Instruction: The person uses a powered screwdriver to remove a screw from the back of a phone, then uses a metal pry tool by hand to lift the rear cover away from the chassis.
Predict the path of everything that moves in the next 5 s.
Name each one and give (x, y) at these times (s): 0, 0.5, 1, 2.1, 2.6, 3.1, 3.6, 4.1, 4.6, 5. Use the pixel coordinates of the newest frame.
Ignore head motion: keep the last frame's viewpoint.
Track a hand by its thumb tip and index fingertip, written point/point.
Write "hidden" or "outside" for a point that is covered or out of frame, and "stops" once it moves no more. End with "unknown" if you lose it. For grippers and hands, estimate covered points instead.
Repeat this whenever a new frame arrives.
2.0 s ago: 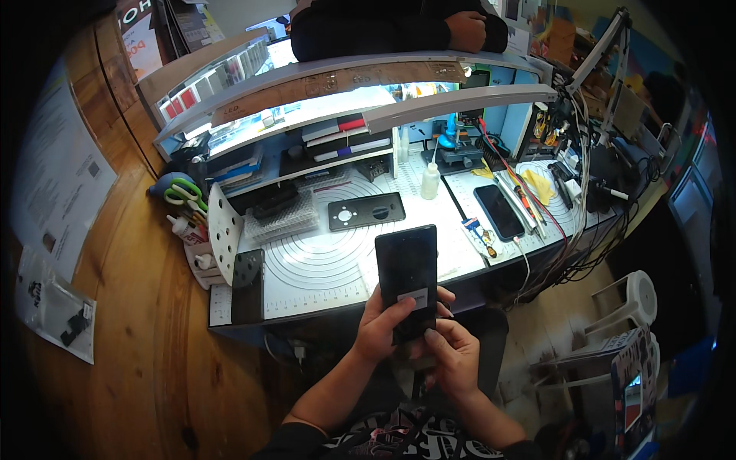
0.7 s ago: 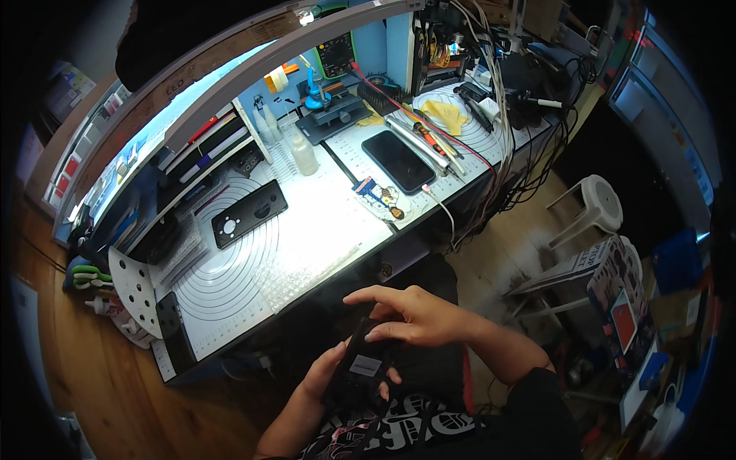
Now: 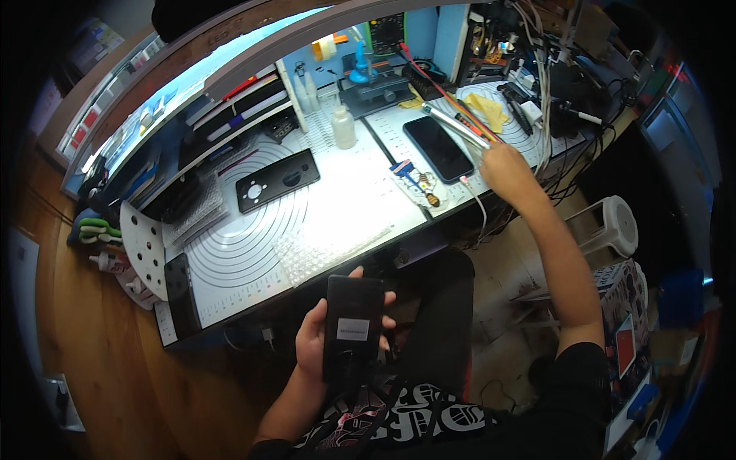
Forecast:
black smartphone with white label: (353, 329) (318, 308) (315, 323) (326, 321) (333, 319) (325, 301) (293, 289) stops
flat metal pry tool: hidden (481, 148) (506, 149) (408, 276) (409, 270) (389, 241) (338, 226) stops
small squeeze bottle with needle tip: (343, 128) (343, 128) (343, 128) (343, 128) (343, 128) (343, 128) (343, 128) (347, 171) (342, 172) (356, 134)
left hand: (321, 299)/(360, 272) (276, 275)/(319, 239) (283, 287)/(324, 251) (293, 282)/(326, 247) (298, 284)/(336, 250) (293, 268)/(324, 235) (265, 265)/(285, 235) (268, 265)/(292, 238) (266, 265)/(294, 239) (268, 266)/(285, 236)
right hand: (487, 164)/(493, 165) (484, 163)/(490, 161) (498, 175)/(495, 173) (382, 271)/(378, 259) (383, 265)/(377, 258) (372, 239)/(363, 234) (345, 143)/(364, 109) (366, 171)/(338, 167) (361, 171)/(335, 169) (351, 144)/(359, 116)

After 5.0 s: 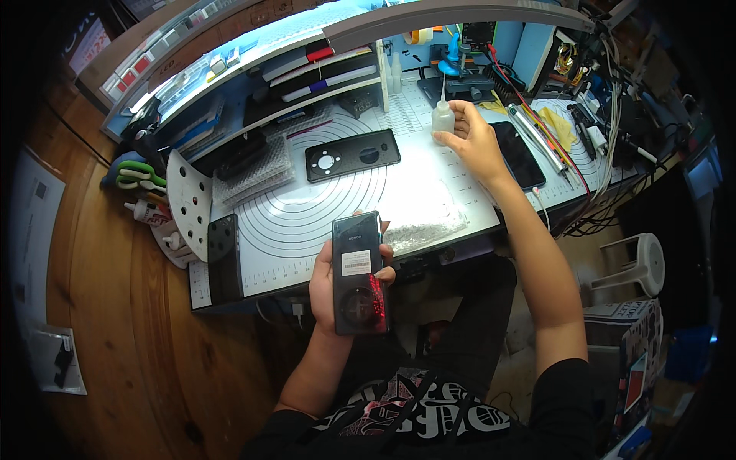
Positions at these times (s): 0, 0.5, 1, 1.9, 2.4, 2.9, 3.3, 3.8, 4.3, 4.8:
black smartphone with white label: (359, 271) (377, 305) (401, 340) (362, 288) (392, 341) (383, 335) (382, 342) (393, 368) (388, 370) (372, 379)
flat metal pry tool: (412, 214) (448, 250) (485, 304) (492, 293) (554, 278) (533, 305) (527, 307) (478, 330) (465, 335) (418, 323)
left hand: (334, 241)/(359, 213) (345, 270)/(379, 235) (370, 306)/(410, 274) (319, 258)/(336, 221) (379, 319)/(382, 279) (374, 318)/(364, 272) (375, 313)/(363, 280) (394, 342)/(376, 310) (380, 341)/(366, 317) (349, 349)/(348, 336)
right hand: (435, 134)/(446, 108) (531, 276)/(490, 262) (475, 301)/(464, 286) (481, 294)/(471, 274) (537, 276)/(533, 259) (513, 304)/(511, 284) (504, 306)/(506, 285) (452, 334)/(449, 310) (437, 338)/(435, 316) (401, 332)/(391, 320)

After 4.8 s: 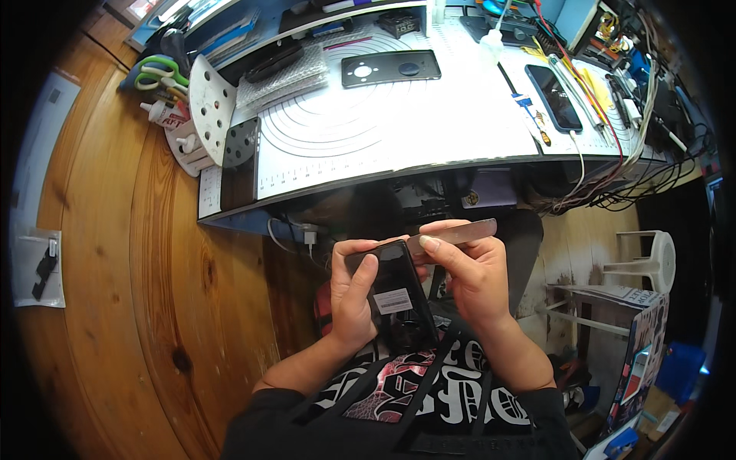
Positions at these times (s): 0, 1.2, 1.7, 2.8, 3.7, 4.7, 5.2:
plastic card with cartoon figure: (532, 120) (532, 120) (470, 168) (510, 261) (547, 275) (448, 214) (449, 229)
left hand: (370, 260)/(371, 245) (388, 268)/(383, 251) (384, 264)/(380, 248) (362, 248)/(367, 240) (384, 253)/(383, 242) (389, 259)/(389, 248) (390, 258)/(389, 247)
right hand: (433, 242)/(422, 230) (424, 248)/(412, 239) (458, 159)/(457, 151) (511, 274)/(526, 263) (544, 282)/(543, 290) (428, 251)/(422, 238) (425, 266)/(419, 265)

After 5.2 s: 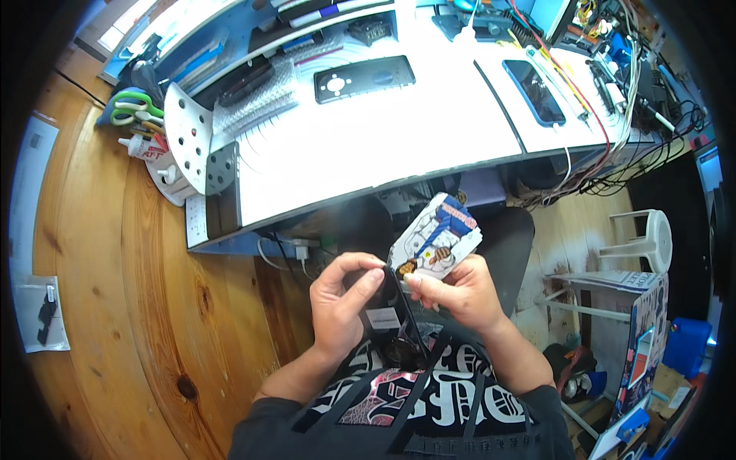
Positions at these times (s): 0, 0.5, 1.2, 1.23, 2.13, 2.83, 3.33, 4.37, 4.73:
black smartphone with white label: (389, 317) (383, 310) (406, 219) (406, 216) (407, 226) (370, 202) (341, 198) (349, 197) (368, 193)
small squeeze bottle with needle tip: (462, 47) (462, 47) (462, 47) (462, 47) (462, 47) (462, 47) (440, 51) (482, 53) (475, 57)
plastic card with cartoon figure: (436, 239) (428, 236) (475, 149) (477, 147) (499, 161) (444, 151) (397, 133) (412, 132) (435, 133)
left hand: (378, 276)/(376, 265) (375, 269)/(372, 256) (383, 195)/(423, 183) (384, 193)/(425, 181) (392, 190)/(426, 192) (349, 173)/(388, 166) (318, 175)/(359, 161) (320, 174)/(359, 162) (341, 166)/(383, 155)
right hand: (414, 281)/(408, 279) (410, 293)/(403, 268) (430, 225)/(424, 210) (433, 222)/(427, 209) (461, 178)/(461, 182) (495, 110)/(482, 112) (450, 70)/(438, 44) (475, 57)/(487, 38) (538, 142)/(512, 148)

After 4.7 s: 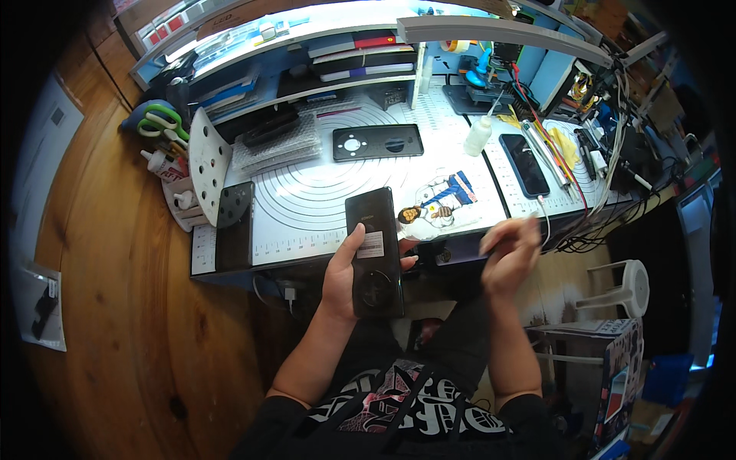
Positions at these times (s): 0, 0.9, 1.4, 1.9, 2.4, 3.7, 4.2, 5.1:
black smartphone with white label: (374, 251) (396, 255) (396, 255) (398, 256) (397, 255) (387, 251) (408, 290) (413, 304)
plastic card with cartoon figure: (437, 204) (465, 222) (465, 225) (466, 229) (466, 238) (516, 267) (517, 258) (506, 253)
left hand: (353, 224)/(390, 218) (389, 227)/(414, 231) (389, 228)/(415, 228) (391, 228)/(417, 226) (387, 226)/(415, 222) (365, 221)/(413, 219) (373, 246)/(440, 259) (390, 257)/(446, 274)
right hand: (523, 214)/(500, 218) (434, 230)/(429, 228) (435, 234)/(434, 227) (436, 241)/(435, 229) (436, 249)/(438, 234) (488, 265)/(480, 258) (484, 256)/(480, 252) (481, 267)/(476, 266)

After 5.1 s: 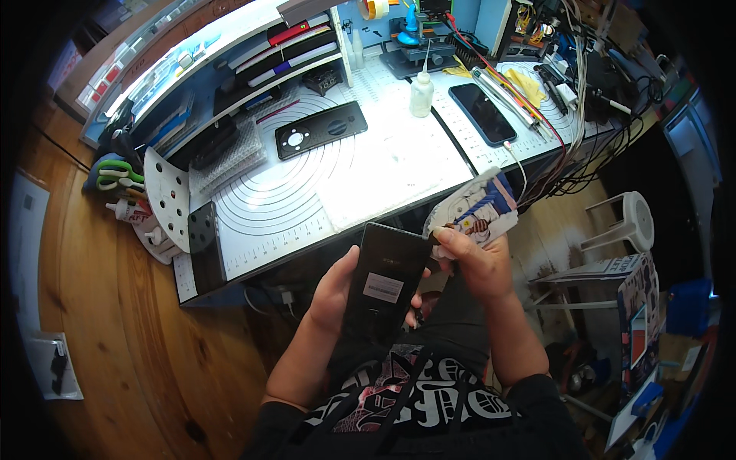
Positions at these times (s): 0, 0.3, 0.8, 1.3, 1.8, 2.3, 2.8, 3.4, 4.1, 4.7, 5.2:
black smartphone with white label: (383, 287) (382, 301) (389, 312) (395, 311) (397, 310) (397, 310) (394, 301) (392, 305) (342, 171) (298, 188) (304, 186)
small squeeze bottle with needle tip: (421, 95) (421, 95) (421, 95) (421, 95) (421, 95) (421, 95) (421, 95) (421, 95) (421, 95) (421, 95) (422, 117)
plastic card with cartoon figure: (471, 213) (470, 226) (462, 228) (458, 220) (450, 212) (437, 206) (433, 195) (417, 201) (457, 166) (392, 204) (398, 224)
left hand: (348, 244)/(413, 248) (358, 254)/(417, 267) (375, 266)/(423, 280) (384, 266)/(429, 279) (387, 266)/(431, 277) (386, 264)/(430, 277) (378, 256)/(427, 269) (382, 260)/(426, 278) (264, 217)/(305, 160) (281, 177)/(295, 152) (285, 174)/(302, 151)
right hand: (446, 234)/(441, 234) (444, 253)/(439, 247) (438, 256)/(434, 248) (434, 249)/(427, 240) (426, 243)/(421, 232) (418, 239)/(412, 227) (414, 229)/(406, 224) (413, 242)/(407, 235) (396, 175)/(396, 153) (443, 157)/(449, 132) (422, 128)/(399, 110)

